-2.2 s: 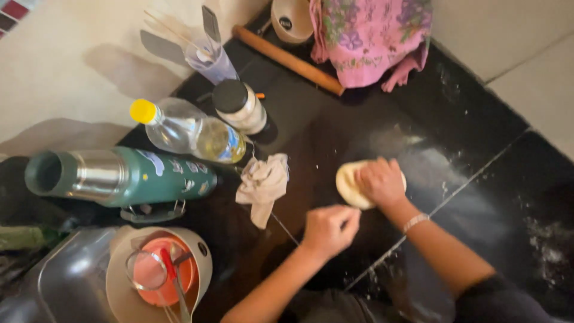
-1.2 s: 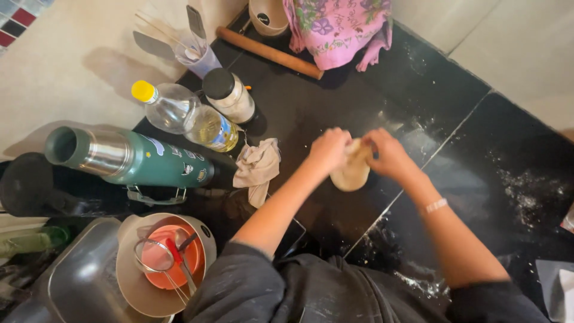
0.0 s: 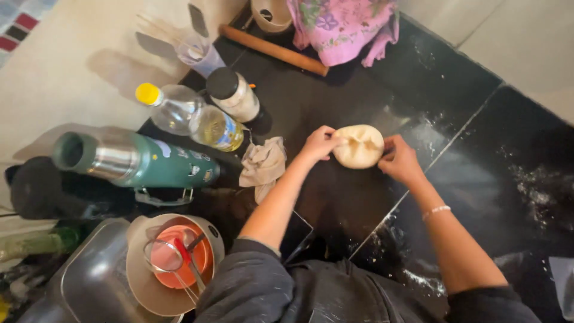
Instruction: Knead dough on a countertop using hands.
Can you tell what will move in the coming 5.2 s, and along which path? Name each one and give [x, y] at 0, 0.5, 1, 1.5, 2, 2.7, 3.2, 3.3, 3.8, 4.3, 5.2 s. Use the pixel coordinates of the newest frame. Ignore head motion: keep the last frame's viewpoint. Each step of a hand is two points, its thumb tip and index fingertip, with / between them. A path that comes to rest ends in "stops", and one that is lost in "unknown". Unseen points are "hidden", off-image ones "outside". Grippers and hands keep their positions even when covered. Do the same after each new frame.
pale dough ball: [359, 146] [359, 176] [361, 152] [354, 160] [360, 180] [355, 143] [352, 153] [352, 156] [355, 171] [347, 128] [358, 178]
left hand: [343, 139]/[335, 132] [363, 186]/[364, 183] [373, 142]/[370, 145] [356, 138]/[356, 135] [363, 189]/[363, 190] [361, 131]/[357, 132] [343, 148]/[338, 130] [348, 148]/[347, 132] [358, 183]/[354, 188] [347, 117]/[346, 120] [330, 161]/[324, 162]
right hand: [381, 164]/[382, 147] [374, 189]/[374, 179] [371, 159]/[377, 151] [369, 183]/[367, 170] [372, 195]/[370, 188] [365, 135]/[369, 139] [375, 181]/[377, 160] [369, 194]/[371, 175] [374, 191]/[366, 187] [360, 126]/[360, 122] [389, 160]/[382, 166]

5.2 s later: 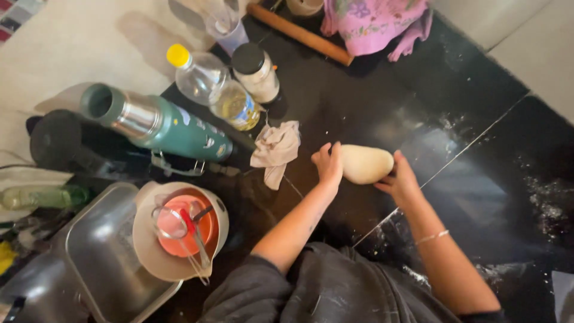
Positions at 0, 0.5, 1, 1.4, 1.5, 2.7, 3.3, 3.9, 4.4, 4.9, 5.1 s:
pale dough ball: [365, 164] [365, 158] [379, 157] [364, 173] [360, 177] [350, 152] [361, 174] [354, 159] [364, 157] [358, 182] [359, 165]
left hand: [339, 144]/[332, 146] [354, 127]/[365, 131] [343, 111]/[364, 121] [369, 151]/[367, 149] [363, 163]/[361, 158] [348, 126]/[346, 138] [358, 166]/[357, 150] [363, 125]/[359, 131] [369, 133]/[362, 131] [359, 179]/[359, 166] [359, 158]/[357, 144]
right hand: [399, 148]/[391, 155] [374, 128]/[367, 138] [399, 125]/[382, 134] [377, 157]/[368, 163] [368, 170]/[362, 172] [384, 128]/[371, 123] [371, 165]/[362, 159] [375, 122]/[371, 129] [372, 131]/[369, 139] [365, 180]/[358, 176] [372, 160]/[366, 152]

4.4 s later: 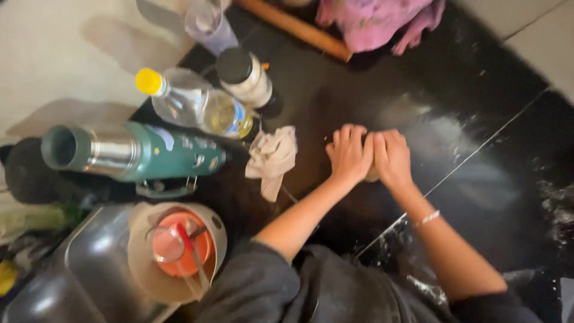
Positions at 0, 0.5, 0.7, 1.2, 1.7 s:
pale dough ball: [368, 163] [362, 194] [362, 175] [359, 151] [367, 186]
left hand: [373, 138]/[365, 135] [363, 192]/[362, 177] [362, 169]/[360, 152] [368, 111]/[363, 119] [372, 173]/[366, 164]
right hand: [377, 135]/[373, 142] [369, 191]/[361, 186] [377, 169]/[369, 159] [373, 113]/[369, 124] [379, 168]/[375, 182]

